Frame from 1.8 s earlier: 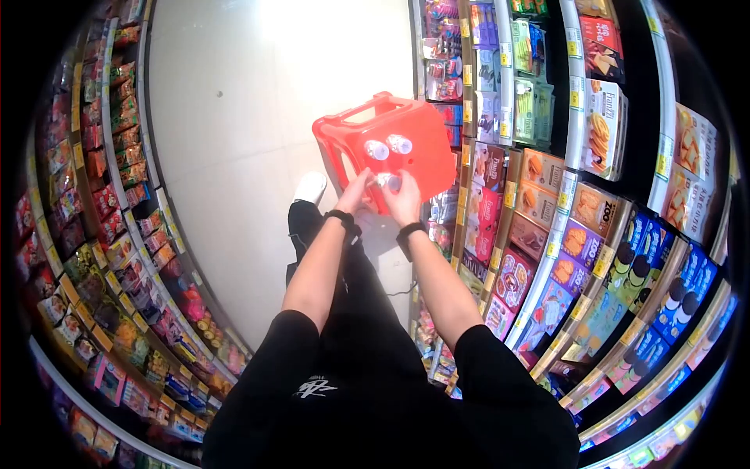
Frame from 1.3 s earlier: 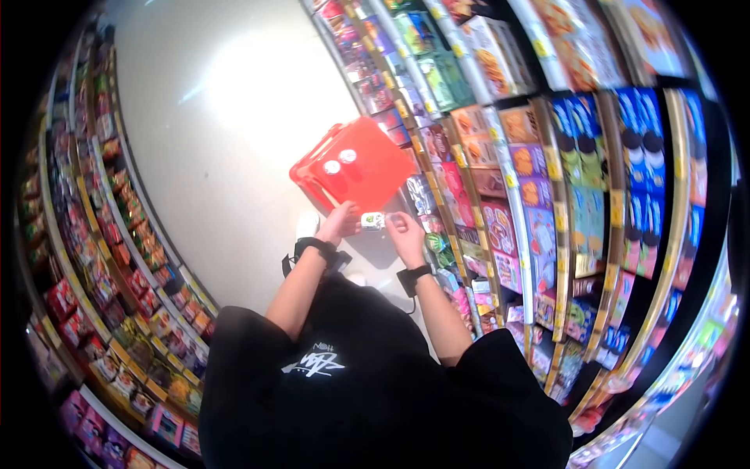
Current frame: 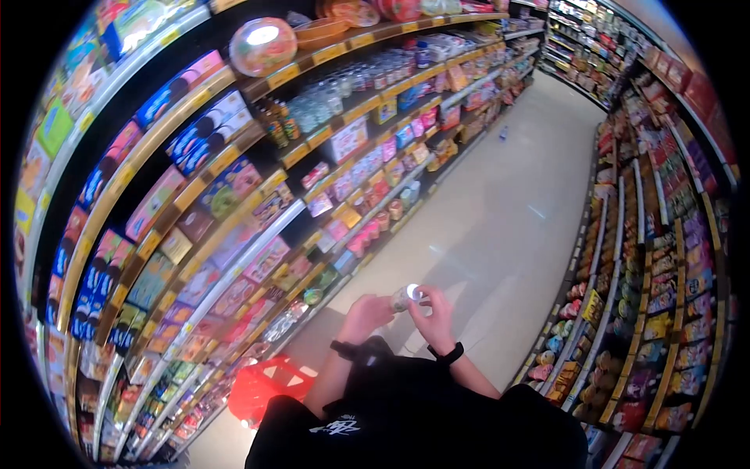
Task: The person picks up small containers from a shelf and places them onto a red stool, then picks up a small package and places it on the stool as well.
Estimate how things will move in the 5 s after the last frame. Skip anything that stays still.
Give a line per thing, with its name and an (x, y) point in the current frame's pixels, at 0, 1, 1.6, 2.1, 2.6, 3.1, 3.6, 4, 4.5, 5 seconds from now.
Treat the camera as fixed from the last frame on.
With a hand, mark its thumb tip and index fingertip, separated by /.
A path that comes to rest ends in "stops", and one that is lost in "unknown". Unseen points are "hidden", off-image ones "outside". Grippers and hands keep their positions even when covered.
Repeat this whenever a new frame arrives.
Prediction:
small clear jar with silver lid: (405, 298) (413, 153) (371, 99) (346, 93) (343, 96) stops
left hand: (372, 292)/(389, 295) (383, 161)/(401, 163) (352, 115)/(365, 113) (341, 105)/(347, 104) (343, 106)/(347, 105) unknown
right hand: (412, 298)/(418, 288) (415, 150)/(417, 136) (376, 94)/(375, 83) (350, 85)/(347, 76) (346, 88)/(343, 81) (346, 89)/(341, 80) (361, 106)/(358, 99) (304, 191)/(296, 188) (237, 287)/(231, 287) (212, 340)/(207, 341)

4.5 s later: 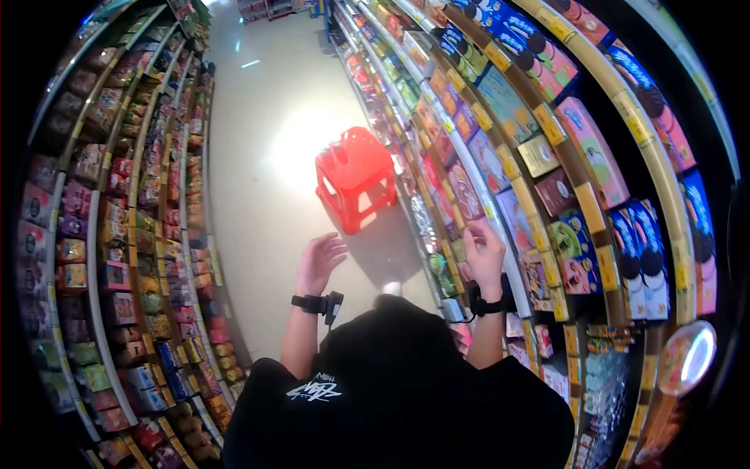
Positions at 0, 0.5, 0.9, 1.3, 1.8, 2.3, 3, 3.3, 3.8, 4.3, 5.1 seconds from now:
small clear jar with silver lid: (336, 150) (336, 150) (336, 150) (336, 150) (342, 149) (363, 133) (421, 273) (431, 369) (431, 424) (489, 464) (585, 432)
left hand: (320, 234)/(336, 232) (326, 183)/(339, 182) (314, 151)/(326, 152) (319, 144)/(330, 152) (333, 149)/(343, 158) (334, 124)/(347, 130) (420, 252)/(425, 260) (434, 352)/(438, 360) (444, 423)/(445, 428) (500, 455)/(504, 456) (583, 428)/(586, 429)
right hand: (468, 230)/(470, 222) (422, 164)/(423, 156) (357, 148)/(358, 143) (333, 132)/(337, 126) (332, 139)/(337, 133) (354, 118)/(356, 109) (428, 282)/(435, 268) (432, 391)/(447, 384) (427, 441)/(441, 447) outside (590, 447)/(598, 446)

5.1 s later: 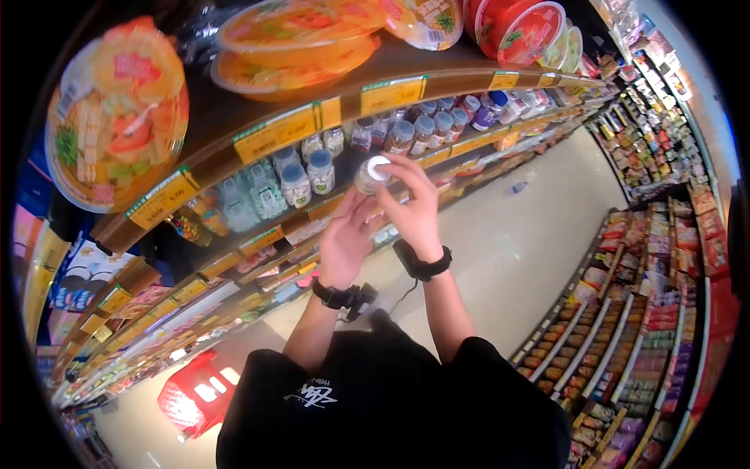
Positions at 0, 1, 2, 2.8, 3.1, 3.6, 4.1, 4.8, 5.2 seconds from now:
small clear jar with silver lid: (373, 175) (358, 158) hidden hidden hidden hidden hidden hidden hidden
left hand: (343, 211)/(359, 184) (331, 255)/(332, 231) (262, 420)/(264, 411) outside outside outside outside/(210, 464) (188, 446)/(192, 435) (181, 443)/(182, 436)
right hand: (382, 184)/(383, 166) (362, 156)/(358, 144) (325, 345)/(323, 340) (259, 413)/(256, 411) (210, 433)/(208, 432) (190, 418)/(186, 414) (179, 447)/(173, 445) (184, 438)/(180, 438) (179, 442)/(172, 436)

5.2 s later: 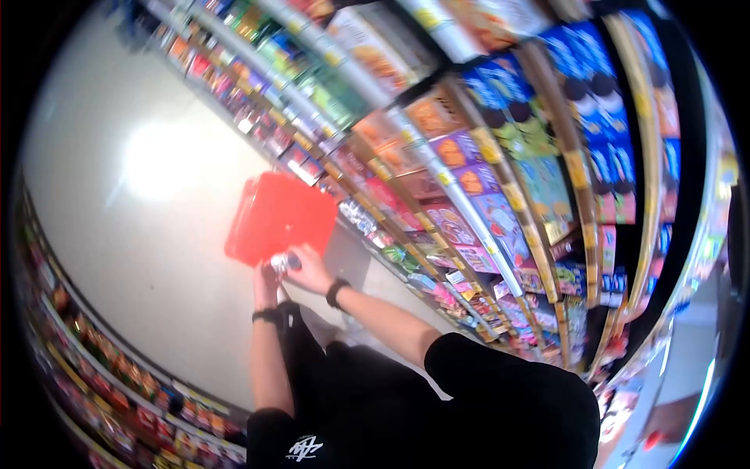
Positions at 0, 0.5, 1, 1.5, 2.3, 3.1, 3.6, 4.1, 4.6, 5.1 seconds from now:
small clear jar with silver lid: (285, 261) (389, 320) (481, 396) (505, 411) (564, 361) (579, 333) (574, 328) stops
left hand: (260, 256)/(276, 254) (360, 304)/(360, 306) (468, 375)/(460, 372) (508, 396)/(498, 398) (560, 354)/(557, 354) (575, 338)/(572, 332) (572, 336)/(571, 331) (571, 334)/(569, 328) (550, 325)/(551, 324) (550, 335)/(551, 335)
right hand: (288, 264)/(289, 247) (405, 332)/(411, 315) (489, 405)/(497, 400) (510, 420)/(517, 419) (567, 367)/(573, 364) (584, 337)/(587, 333) (579, 331)/(583, 327) (582, 343)/(587, 341) (555, 351)/(556, 349) (549, 361)/(550, 359)

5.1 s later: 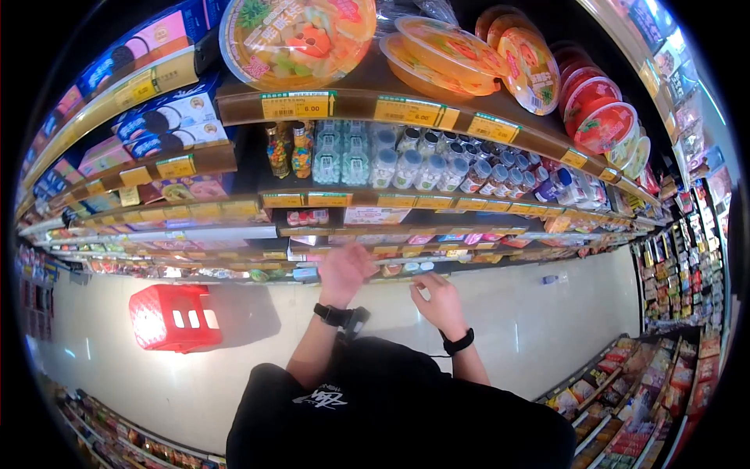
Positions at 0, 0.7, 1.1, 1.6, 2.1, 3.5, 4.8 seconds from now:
small bottle of colorful candies: (301, 154) (301, 154) (301, 154) (296, 156) (317, 201) (143, 392) (105, 352)
left hand: (340, 246)/(358, 241) (287, 252)/(301, 230) (264, 210)/(279, 187) (264, 184)/(289, 171) (286, 222)/(306, 206) (143, 389)/(148, 374) (118, 351)/(123, 348)
right hand: (415, 286)/(415, 279) (397, 272)/(397, 264) (327, 156)/(332, 145) (292, 135)/(299, 122) (330, 196)/(335, 182) (141, 393)/(131, 388) (106, 350)/(101, 344)

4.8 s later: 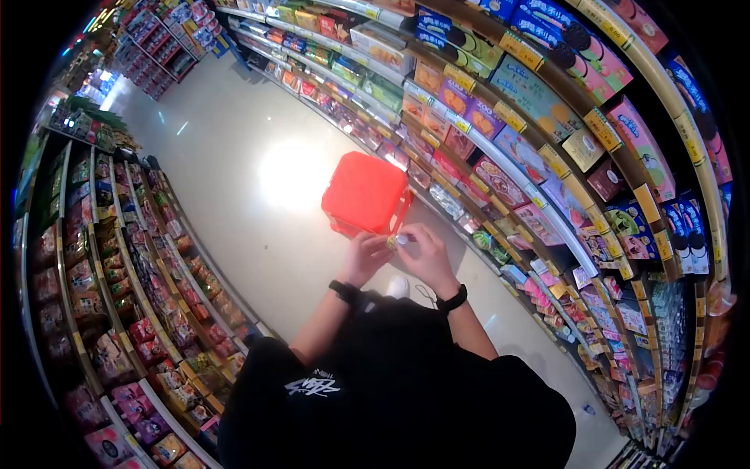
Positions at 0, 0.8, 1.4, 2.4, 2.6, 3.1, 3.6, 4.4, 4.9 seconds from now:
small bottle of colorful candies: (395, 242) (330, 193) (320, 186) (327, 197) (327, 197) hidden hidden hidden hidden
left hand: (371, 230)/(384, 233) (331, 203)/(338, 204) (321, 196)/(328, 197) (271, 136)/(282, 136) (194, 75)/(222, 58) unknown
right hand: (401, 241)/(403, 230) (335, 201)/(337, 194) (324, 196)/(325, 189) (384, 223)/(390, 216) (474, 338)/(489, 327) unknown

